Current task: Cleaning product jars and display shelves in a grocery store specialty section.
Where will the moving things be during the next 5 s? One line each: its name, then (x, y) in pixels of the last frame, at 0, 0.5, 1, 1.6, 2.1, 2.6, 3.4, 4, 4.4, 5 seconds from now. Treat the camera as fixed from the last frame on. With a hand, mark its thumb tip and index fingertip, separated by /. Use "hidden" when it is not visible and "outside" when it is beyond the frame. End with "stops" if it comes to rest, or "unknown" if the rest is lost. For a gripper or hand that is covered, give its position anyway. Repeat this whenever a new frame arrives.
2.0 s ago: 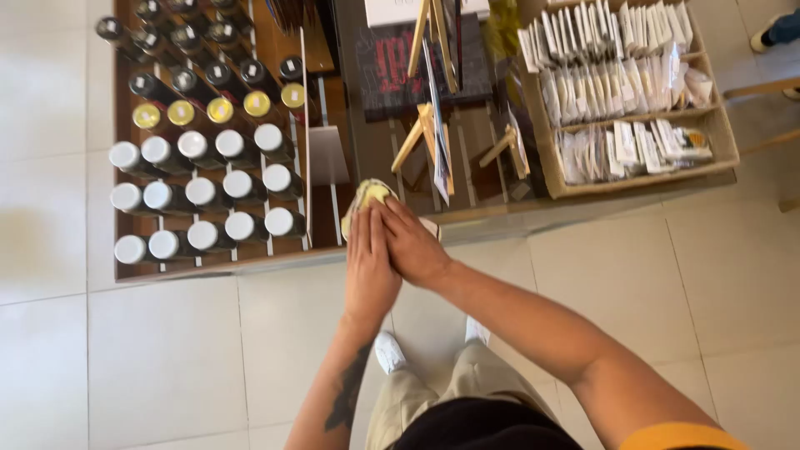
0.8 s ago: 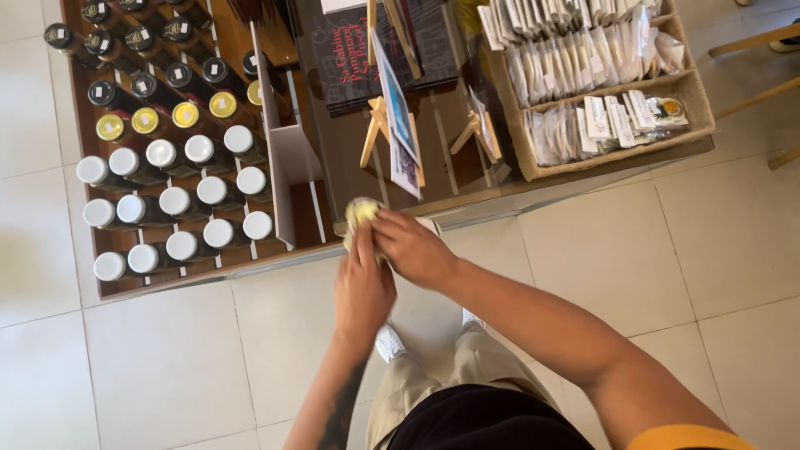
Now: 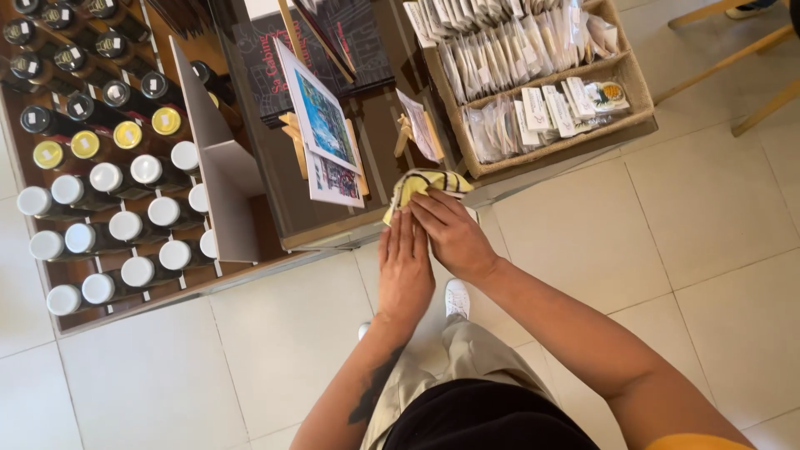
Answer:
yellow cloth with dark stripes: (421, 191) (443, 221) (443, 238) (403, 217) (439, 227) (527, 277) (677, 79) (669, 72) (643, 73) (612, 119)
left hand: (416, 253)/(411, 215) (437, 271)/(431, 243) (432, 268)/(423, 237) (424, 246)/(410, 209) (431, 244)/(425, 218) (493, 254)/(485, 228) (528, 148)/(524, 119) (548, 134)/(533, 129) (579, 166)/(561, 109) (573, 139)/(546, 90)
right hand: (428, 229)/(413, 206) (453, 255)/(436, 238) (452, 240)/(450, 210) (434, 234)/(422, 205) (453, 235)/(435, 214) (542, 251)/(521, 237) (686, 74)/(692, 45) (668, 57)/(656, 36) (642, 95)/(612, 71) (604, 103)/(581, 72)

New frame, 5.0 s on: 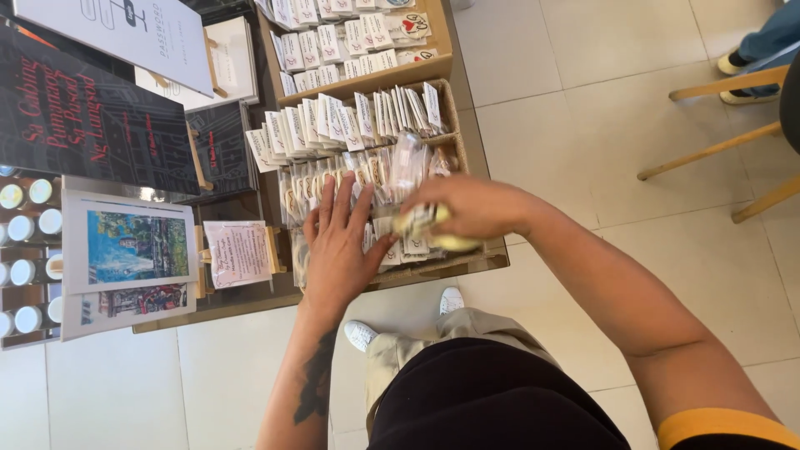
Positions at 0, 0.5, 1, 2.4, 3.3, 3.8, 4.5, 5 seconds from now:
yellow cloth with dark stripes: (434, 226) (383, 202) (374, 198) (415, 150) (389, 160) (533, 59) (435, 216) (381, 208)
left hand: (395, 240)/(371, 190) (392, 241)/(364, 187) (391, 223)/(349, 177) (395, 214)/(362, 168) (379, 213)/(348, 173) (378, 208)/(350, 172) (412, 222)/(399, 185) (355, 252)/(334, 209)
right hand: (425, 212)/(414, 174) (389, 201)/(359, 174) (380, 191)/(367, 155) (421, 152)/(411, 118) (399, 156)/(382, 125) (561, 36)/(530, 7) (432, 217)/(418, 181) (383, 235)/(369, 192)

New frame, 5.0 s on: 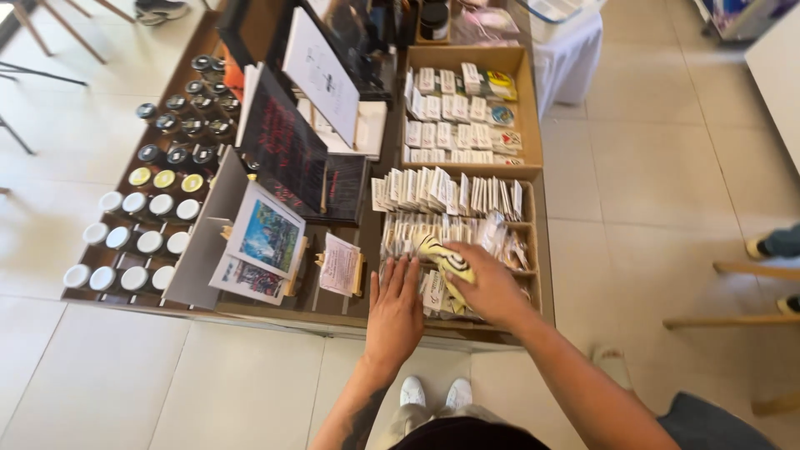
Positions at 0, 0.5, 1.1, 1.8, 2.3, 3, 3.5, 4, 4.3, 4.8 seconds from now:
yellow cloth with dark stripes: (448, 266) (356, 338) (246, 388) (194, 320) (241, 290) (245, 298) (250, 295) stops
left hand: (416, 297)/(413, 259) (340, 343)/(332, 307) (219, 378)/(215, 355) (181, 323)/(178, 310) (213, 317)/(222, 289) (222, 327)/(227, 297) (226, 325)/(233, 294) stops
right hand: (444, 286)/(442, 254) (344, 354)/(337, 321) (245, 389)/(253, 371) (211, 346)/(185, 320) (236, 322)/(228, 293) (240, 335)/(230, 300) (241, 336)/(237, 297) stops

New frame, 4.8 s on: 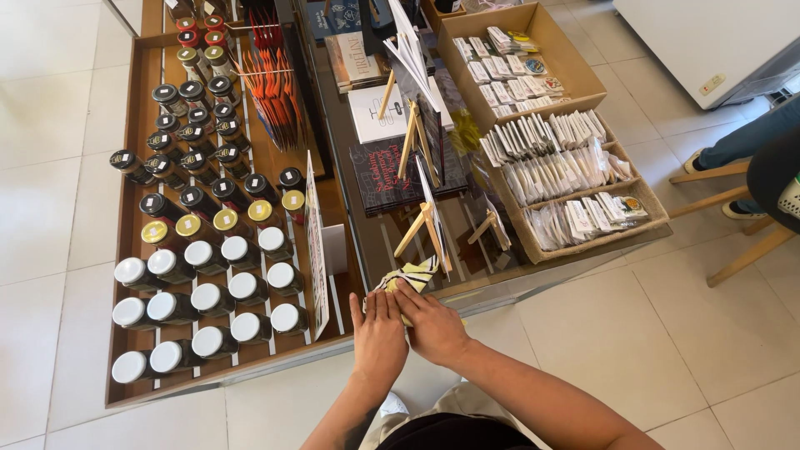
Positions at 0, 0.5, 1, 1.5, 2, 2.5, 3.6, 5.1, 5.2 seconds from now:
yellow cloth with dark stripes: (408, 280) (409, 280) (406, 281) (420, 286) (500, 326) (500, 290) (383, 289) stops
left hand: (391, 324)/(385, 291) (392, 323)/(387, 291) (390, 326)/(387, 293) (404, 323)/(405, 292) (427, 312)/(429, 292) (441, 324)/(446, 299) (379, 325)/(366, 297) (384, 326)/(383, 289) (387, 327)/(385, 290)
right hand: (414, 328)/(395, 290) (418, 329)/(397, 290) (415, 330)/(396, 289) (432, 328)/(413, 286) (506, 341)/(499, 317) (504, 313)/(492, 276) (400, 319)/(386, 288) (396, 330)/(384, 300) (394, 331)/(385, 300)

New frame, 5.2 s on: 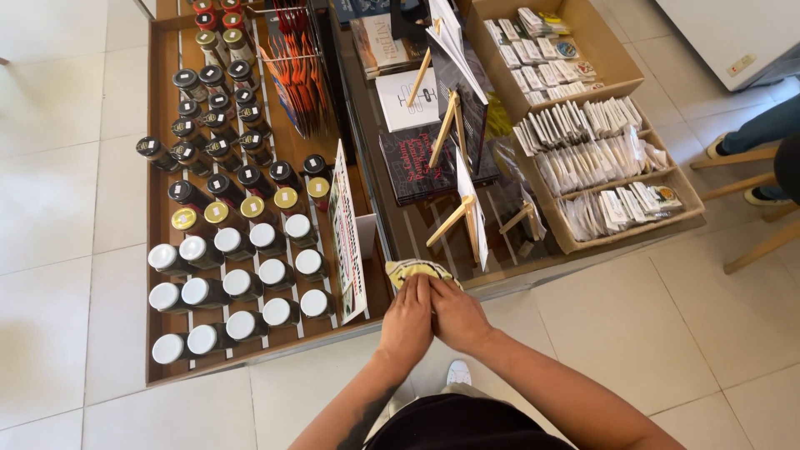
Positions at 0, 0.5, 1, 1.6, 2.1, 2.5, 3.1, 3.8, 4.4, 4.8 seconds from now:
yellow cloth with dark stripes: (419, 275) (419, 277) (422, 280) (442, 313) (421, 274) (414, 275) (420, 294) (430, 288) (447, 316) (440, 322)
left hand: (424, 312)/(422, 277) (422, 315)/(422, 281) (424, 318)/(422, 282) (429, 340)/(434, 310) (408, 304)/(413, 271) (412, 309)/(404, 273) (415, 330)/(411, 294) (434, 311)/(441, 293) (446, 322)/(440, 310) (436, 321)/(439, 317)
right hand: (431, 316)/(422, 286) (433, 320)/(423, 291) (437, 321)/(425, 292) (446, 342)/(433, 317) (438, 308)/(425, 277) (435, 310)/(417, 281) (441, 324)/(424, 298) (454, 324)/(451, 302) (458, 320)/(455, 302) (452, 317)/(446, 303)

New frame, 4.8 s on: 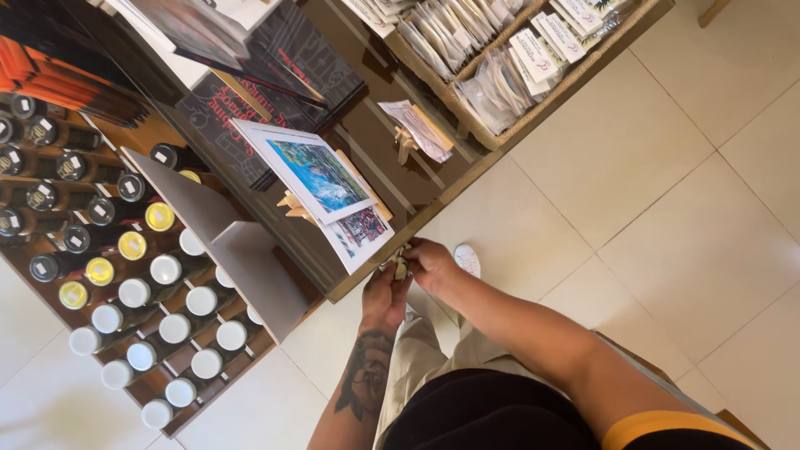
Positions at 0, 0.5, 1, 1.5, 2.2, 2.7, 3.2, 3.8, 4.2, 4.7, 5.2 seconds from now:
yellow cloth with dark stripes: (398, 264) (417, 238) (488, 160) (445, 209) (472, 171) (563, 95) (492, 189) (415, 291) (392, 302) (386, 298) (313, 245)
left hand: (390, 268)/(394, 260) (411, 246)/(411, 237) (478, 177)/(476, 165) (439, 215)/(440, 212) (469, 183)/(470, 181) (551, 101)/(545, 97) (480, 201)/(481, 199) (406, 294)/(399, 288) (391, 306)/(384, 295) (390, 320)/(384, 291) (355, 328)/(315, 281)
right hand: (407, 252)/(397, 239) (426, 233)/(426, 215) (499, 152)/(496, 140) (454, 194)/(451, 189) (481, 160)/(477, 153) (579, 67)/(569, 55) (499, 164)/(486, 162) (417, 270)/(404, 267) (406, 279)/(388, 282) (386, 277)/(368, 273) (339, 301)/(317, 269)

